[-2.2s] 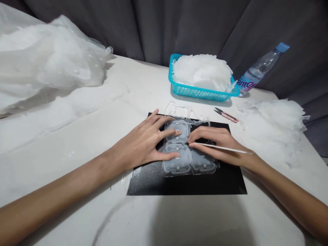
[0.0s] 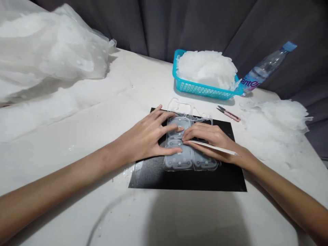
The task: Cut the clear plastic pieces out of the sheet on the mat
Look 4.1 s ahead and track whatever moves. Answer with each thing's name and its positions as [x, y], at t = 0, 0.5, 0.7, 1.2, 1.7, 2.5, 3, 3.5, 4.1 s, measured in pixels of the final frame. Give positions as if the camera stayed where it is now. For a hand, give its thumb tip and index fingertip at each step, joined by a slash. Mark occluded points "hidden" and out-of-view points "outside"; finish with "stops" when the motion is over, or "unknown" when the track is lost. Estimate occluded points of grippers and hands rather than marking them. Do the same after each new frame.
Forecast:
white-handled craft knife: [211, 147] [212, 147] [212, 152] [210, 154] [231, 109] [192, 144] [230, 116] [206, 131] [185, 141]
clear molded plastic sheet: [191, 139] [191, 139] [191, 139] [191, 139] [193, 144] [191, 145] [193, 133] [191, 136] [185, 136]
clear square plastic piece: [179, 127] [179, 127] [179, 127] [179, 127] [197, 110] [182, 120] [211, 109] [175, 134] [179, 142]
clear square plastic piece: [206, 159] [206, 159] [206, 159] [206, 159] [206, 159] [206, 159] [209, 140] [209, 145] [202, 149]
left hand: [181, 152]/[179, 131] [181, 152]/[179, 130] [181, 152]/[177, 131] [182, 152]/[185, 113] [180, 150]/[178, 109] [176, 129]/[181, 130] [171, 121]/[168, 122] [186, 129]/[183, 123] [179, 144]/[184, 145]
right hand: [190, 144]/[184, 146] [189, 145]/[186, 145] [188, 143]/[182, 138] [184, 138]/[178, 137] [207, 99]/[206, 111] [182, 128]/[177, 124] [218, 96]/[214, 102] [193, 115]/[189, 122] [182, 124]/[183, 129]

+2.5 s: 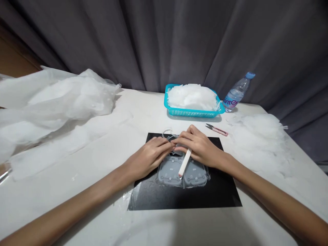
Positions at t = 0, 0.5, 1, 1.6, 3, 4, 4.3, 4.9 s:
white-handled craft knife: [185, 163] [213, 135] [195, 150] [181, 160] [203, 179] [232, 165] [239, 161] [225, 171]
clear molded plastic sheet: [182, 164] [184, 154] [182, 156] [179, 156] [182, 149] stops
clear square plastic piece: [174, 142] [196, 132] [169, 155] [174, 162] [168, 160] hidden hidden hidden
clear square plastic piece: [196, 173] [196, 159] [197, 163] [194, 167] [193, 152] stops
left hand: [171, 151]/[176, 151] [166, 144]/[164, 145] [178, 150]/[177, 144] [174, 163]/[179, 165] [175, 163]/[175, 154] [182, 166]/[181, 158] [189, 189]/[199, 167] [190, 190]/[195, 167]
right hand: [175, 150]/[172, 146] [200, 120]/[200, 125] [182, 138]/[181, 143] [177, 145]/[178, 149] [184, 159]/[183, 157] [280, 102]/[264, 111] [211, 157]/[207, 158] [201, 168]/[198, 167]

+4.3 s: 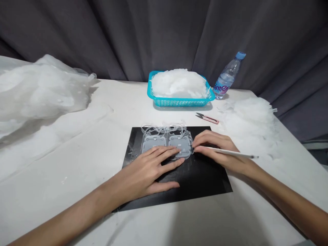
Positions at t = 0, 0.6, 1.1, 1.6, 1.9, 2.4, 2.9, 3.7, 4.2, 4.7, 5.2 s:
white-handled craft knife: [227, 152] [213, 163] [211, 165] [210, 167] [210, 168] [210, 167] [210, 164] [211, 166] stops
left hand: [177, 184]/[188, 161] [178, 185]/[184, 160] [179, 186]/[184, 160] [180, 183]/[184, 163] [180, 183]/[184, 164] [179, 182]/[184, 164] [178, 183]/[183, 160] [177, 177]/[182, 160] [179, 180]/[180, 163] [181, 179]/[178, 166] [181, 180]/[177, 167]
right hand: [198, 150]/[194, 151] [189, 162]/[186, 162] [188, 164]/[186, 161] [185, 164]/[183, 164] stops

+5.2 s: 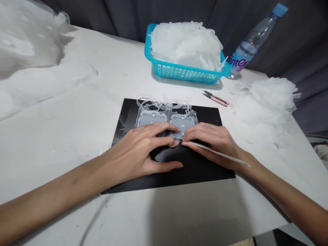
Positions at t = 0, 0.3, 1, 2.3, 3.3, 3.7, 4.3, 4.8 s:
white-handled craft knife: [218, 153] [221, 154] [225, 150] [225, 148] [203, 155] [194, 157] [212, 147] [215, 146]
clear molded plastic sheet: [167, 121] [167, 121] [167, 121] [167, 121] [167, 121] [167, 122] [171, 131] [173, 129]
clear square plastic piece: [182, 126] [182, 126] [182, 126] [182, 126] [182, 126] [181, 127] [187, 119] [187, 120]
left hand: [180, 164]/[176, 149] [180, 163]/[177, 148] [179, 163]/[177, 147] [179, 163]/[177, 146] [174, 149]/[176, 148] [183, 129]/[177, 111] [196, 116]/[187, 124] [202, 132]/[191, 133]
right hand: [187, 145]/[184, 146] [189, 146]/[186, 146] [194, 144]/[190, 145] [195, 144]/[192, 145] [197, 138]/[194, 133] [194, 137]/[190, 137] [196, 128]/[204, 114] [200, 131]/[204, 114]

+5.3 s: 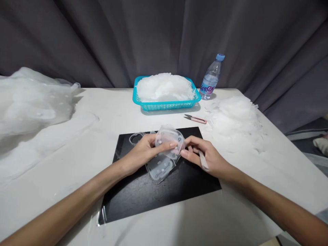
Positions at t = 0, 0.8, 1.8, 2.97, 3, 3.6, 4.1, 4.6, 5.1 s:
white-handled craft knife: [203, 159] [199, 159] [211, 155] [207, 163] [207, 165] [208, 181] [206, 180] [201, 159] [199, 173]
clear molded plastic sheet: [161, 156] [163, 155] [166, 153] [164, 159] [164, 159] [164, 162] [165, 164] [164, 167] [162, 166]
clear square plastic piece: [170, 141] [168, 140] [169, 142] [174, 156] [174, 156] [175, 162] [174, 162] [173, 162] [173, 150]
left hand: [176, 145]/[176, 147] [178, 153]/[173, 149] [177, 141]/[176, 146] [184, 159]/[181, 164] [184, 160]/[181, 164] [186, 163]/[181, 171] [185, 162]/[181, 169] [185, 162]/[180, 171] [177, 146]/[180, 145]
right hand: [179, 154]/[180, 153] [177, 155]/[180, 156] [183, 148]/[180, 146] [184, 159]/[186, 160] [184, 159]/[186, 160] [187, 167]/[189, 167] [186, 168]/[187, 168] [190, 147]/[192, 149] [181, 158]/[185, 150]

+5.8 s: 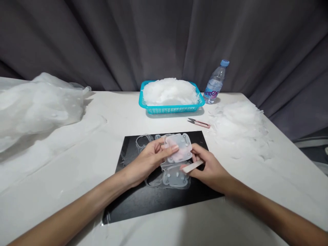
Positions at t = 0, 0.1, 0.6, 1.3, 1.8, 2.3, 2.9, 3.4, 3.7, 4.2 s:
white-handled craft knife: [194, 165] [191, 162] [181, 161] [186, 171] [190, 181] [224, 125] [203, 161] [199, 161] [201, 161] [197, 153]
clear molded plastic sheet: [167, 164] [167, 165] [170, 171] [165, 172] [167, 174] [170, 170] [167, 174] stops
clear square plastic piece: [178, 148] [177, 147] [176, 142] [181, 147] [185, 157] [206, 132] [184, 158] [180, 159] [180, 158] [177, 158]
left hand: [182, 147]/[182, 147] [182, 151]/[181, 146] [181, 148]/[178, 142] [178, 150]/[182, 147] [183, 167]/[183, 157] [181, 156]/[174, 154] [181, 154]/[185, 153] [177, 156]/[185, 153] [180, 160]/[183, 154] [179, 155]/[177, 155]
right hand: [180, 166]/[183, 157] [182, 164]/[184, 161] [182, 163]/[179, 165] [187, 159]/[179, 156] [186, 161]/[183, 162] [214, 128]/[216, 131] [191, 152]/[189, 139] [192, 154]/[190, 153] [192, 153]/[191, 152] [191, 156]/[188, 147]

